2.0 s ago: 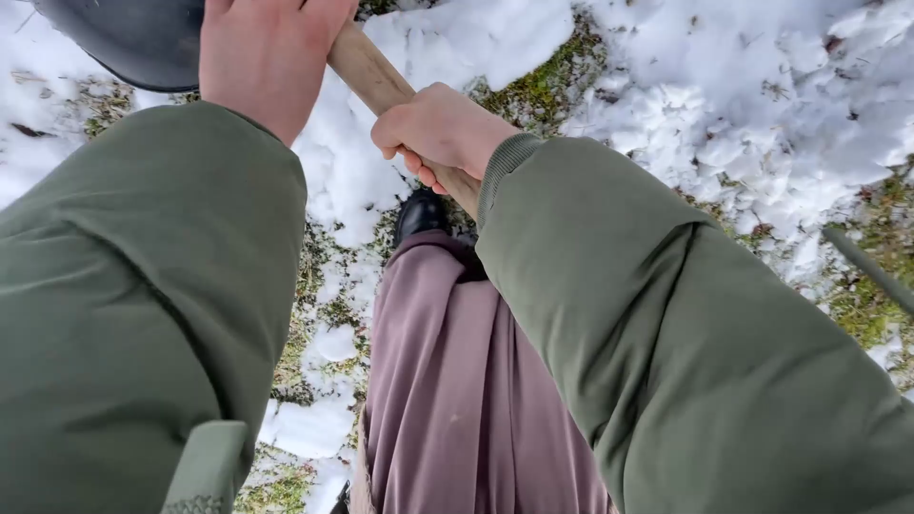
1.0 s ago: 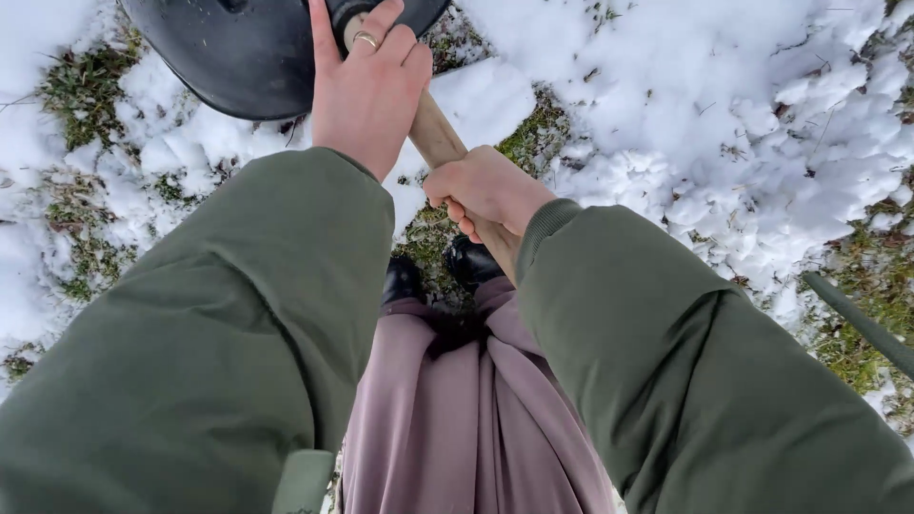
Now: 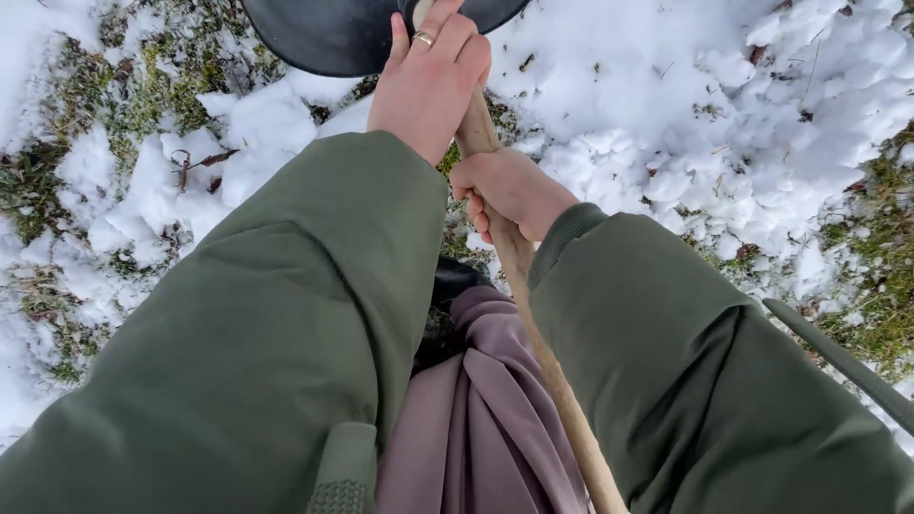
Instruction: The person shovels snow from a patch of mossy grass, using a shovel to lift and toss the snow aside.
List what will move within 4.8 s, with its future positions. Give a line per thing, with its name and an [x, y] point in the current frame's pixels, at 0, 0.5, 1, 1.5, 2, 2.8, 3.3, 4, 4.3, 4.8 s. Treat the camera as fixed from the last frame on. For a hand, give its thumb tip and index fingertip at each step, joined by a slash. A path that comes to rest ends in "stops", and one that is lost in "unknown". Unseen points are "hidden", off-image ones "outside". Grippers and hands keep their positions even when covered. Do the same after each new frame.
black snow shovel with wooden handle: [426, 14] [525, 159] [139, 220] outside [141, 461] outside [443, 474] [388, 356] [303, 320] [444, 408]
left hand: [443, 72]/[465, 70] [544, 221]/[562, 219] [239, 255]/[262, 252] [14, 500]/outside [201, 402]/[238, 429] outside/[360, 488] [474, 487]/[493, 454] [416, 373]/[425, 354] [351, 317]/[307, 310] [505, 442]/[406, 394]
right hand: [464, 194]/[482, 195] [559, 310]/[560, 318] [312, 400]/[340, 404] outside [308, 497]/[332, 491] outside outside [393, 464]/[422, 489] [330, 414]/[359, 430] outside

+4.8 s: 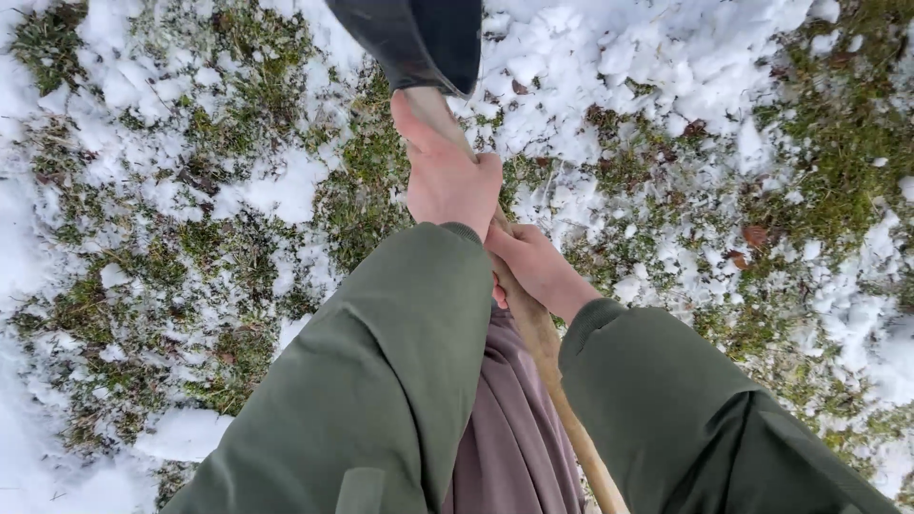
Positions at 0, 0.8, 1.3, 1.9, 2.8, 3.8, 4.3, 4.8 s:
black snow shovel with wooden handle: [421, 89] [353, 205] [409, 282] [453, 221] [447, 121] outside outside [228, 126]
left hand: [475, 153]/[391, 98] [381, 192]/[363, 204] [437, 274]/[421, 284] [448, 282]/[475, 234] [465, 174]/[467, 142] outside [397, 45]/outside [201, 296]/[158, 235]
right hand: [471, 229]/[504, 269] [442, 323]/[485, 351] [447, 330]/[475, 375] [482, 260]/[500, 308] [470, 143]/[481, 185] outside/[667, 37] [680, 11]/[626, 144] [398, 203]/[463, 241]

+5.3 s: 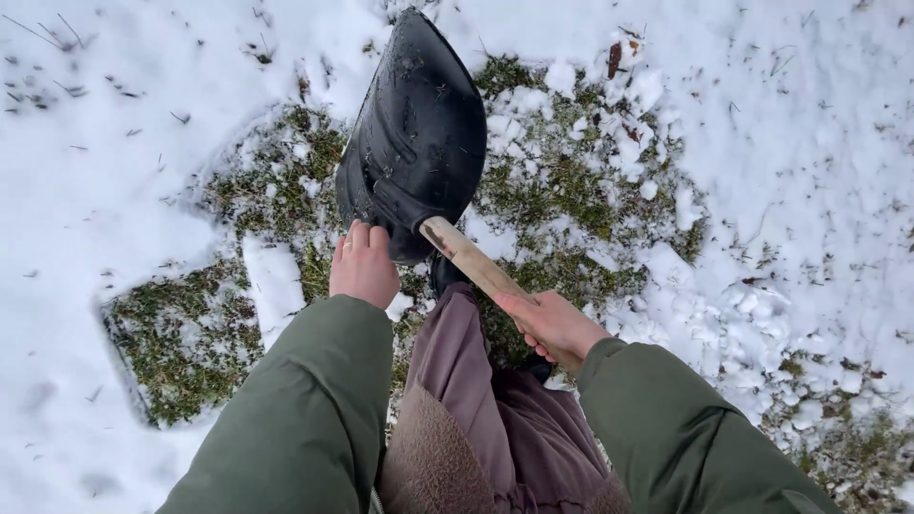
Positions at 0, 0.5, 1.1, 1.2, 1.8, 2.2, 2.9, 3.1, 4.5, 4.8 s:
black snow shovel with wooden handle: [433, 227] [444, 303] [397, 350] [386, 368] [358, 424] [430, 388] [456, 374] [449, 378] [313, 229] [372, 245]
left hand: [389, 267]/[383, 244] [416, 338]/[432, 320] [440, 342]/[420, 363] [420, 351]/[399, 379] [369, 406]/[380, 404] [455, 369]/[451, 381] [472, 358]/[479, 374] [467, 365]/[473, 379] [382, 233]/[305, 243] [424, 237]/[359, 253]
right hand: [501, 302]/[521, 337] [484, 375]/[497, 415] [468, 394]/[494, 404] [465, 407]/[489, 400] [395, 432]/[437, 457] [454, 405]/[492, 426] [477, 383]/[504, 398] [461, 394]/[488, 413] [398, 257]/[424, 312] [446, 251]/[485, 306]

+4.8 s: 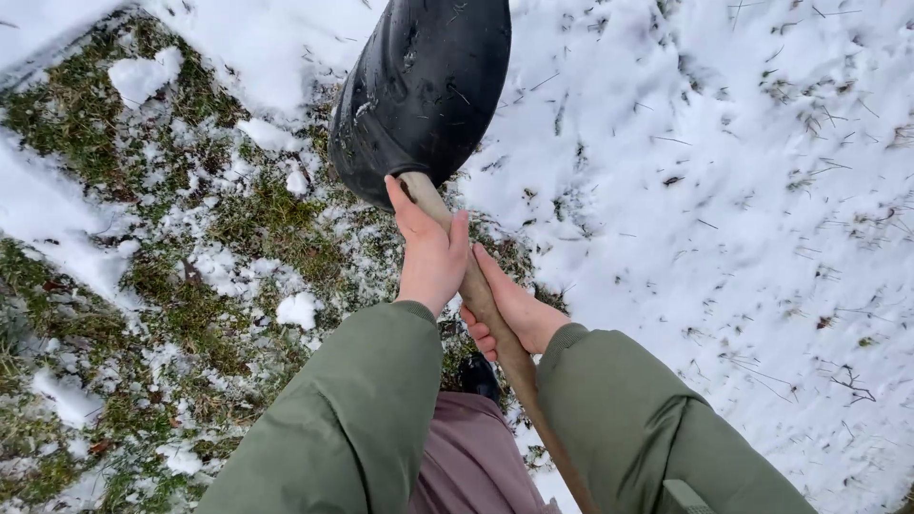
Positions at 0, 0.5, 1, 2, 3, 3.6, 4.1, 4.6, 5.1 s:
black snow shovel with wooden handle: [411, 180] [382, 220] [273, 94] [360, 107] [477, 157] [582, 169] [555, 275] [643, 270] [600, 319]
left hand: [462, 212]/[391, 178] [408, 254]/[385, 214] [306, 158]/[304, 97] [368, 176]/[387, 145] [453, 223]/[483, 192] [527, 224]/[573, 192] [506, 323]/[547, 295] [595, 292]/[626, 291] [541, 353]/[580, 348]
right hand: [476, 241]/[470, 319] [441, 292]/[465, 329] [326, 158]/[355, 206] [385, 160]/[394, 208] [488, 214]/[482, 260] [575, 223]/[547, 263] [556, 328]/[532, 367] [622, 322]/[596, 351] [591, 373]/[559, 400]

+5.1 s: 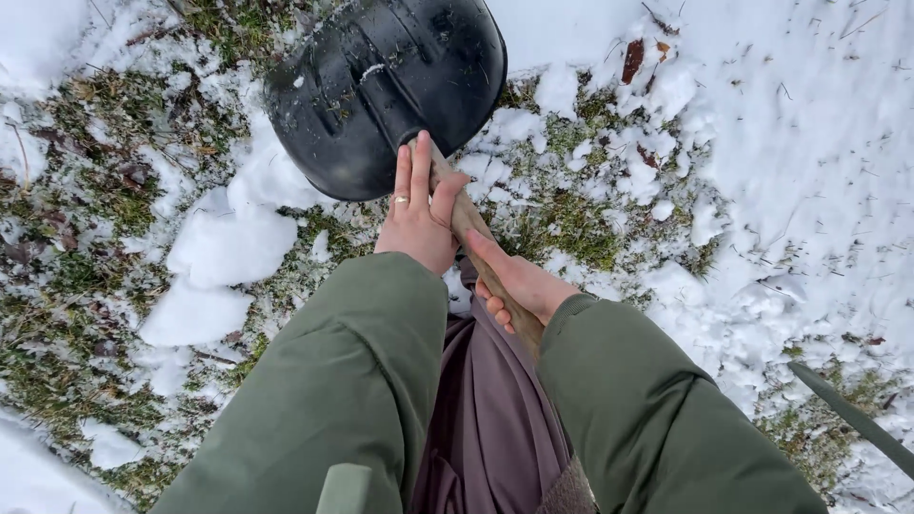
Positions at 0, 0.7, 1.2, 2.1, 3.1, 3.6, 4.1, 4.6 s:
black snow shovel with wooden handle: [417, 143] [204, 200] outside outside [171, 185] outside outside outside
left hand: [452, 236]/[463, 184] [345, 270]/[289, 211] outside [52, 450]/[16, 447] [254, 201]/[195, 155] outside outside outside
right hand: [471, 234]/[487, 303] [313, 316]/[372, 385] outside outside/[22, 501] [316, 188]/[419, 196] outside/[100, 229] outside outside

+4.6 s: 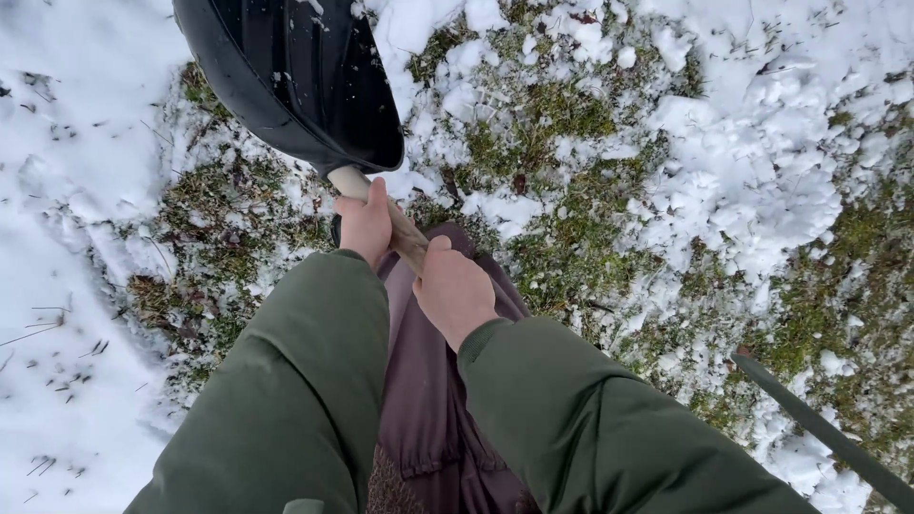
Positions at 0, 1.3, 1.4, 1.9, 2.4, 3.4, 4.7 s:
black snow shovel with wooden handle: [344, 176] [403, 284] [397, 295] [403, 324] [426, 347] [390, 245] [587, 188]
left hand: [390, 179]/[358, 202] [430, 283]/[401, 287] [422, 294]/[394, 296] [421, 329]/[393, 324] [443, 370]/[402, 356] [387, 278]/[388, 264] [581, 251]/[570, 172]
right hand: [427, 276]/[442, 271] [437, 345]/[449, 381] [429, 356]/[440, 390] [427, 385]/[436, 413] [441, 402]/[450, 436] [396, 295]/[406, 318] [589, 308]/[542, 372]

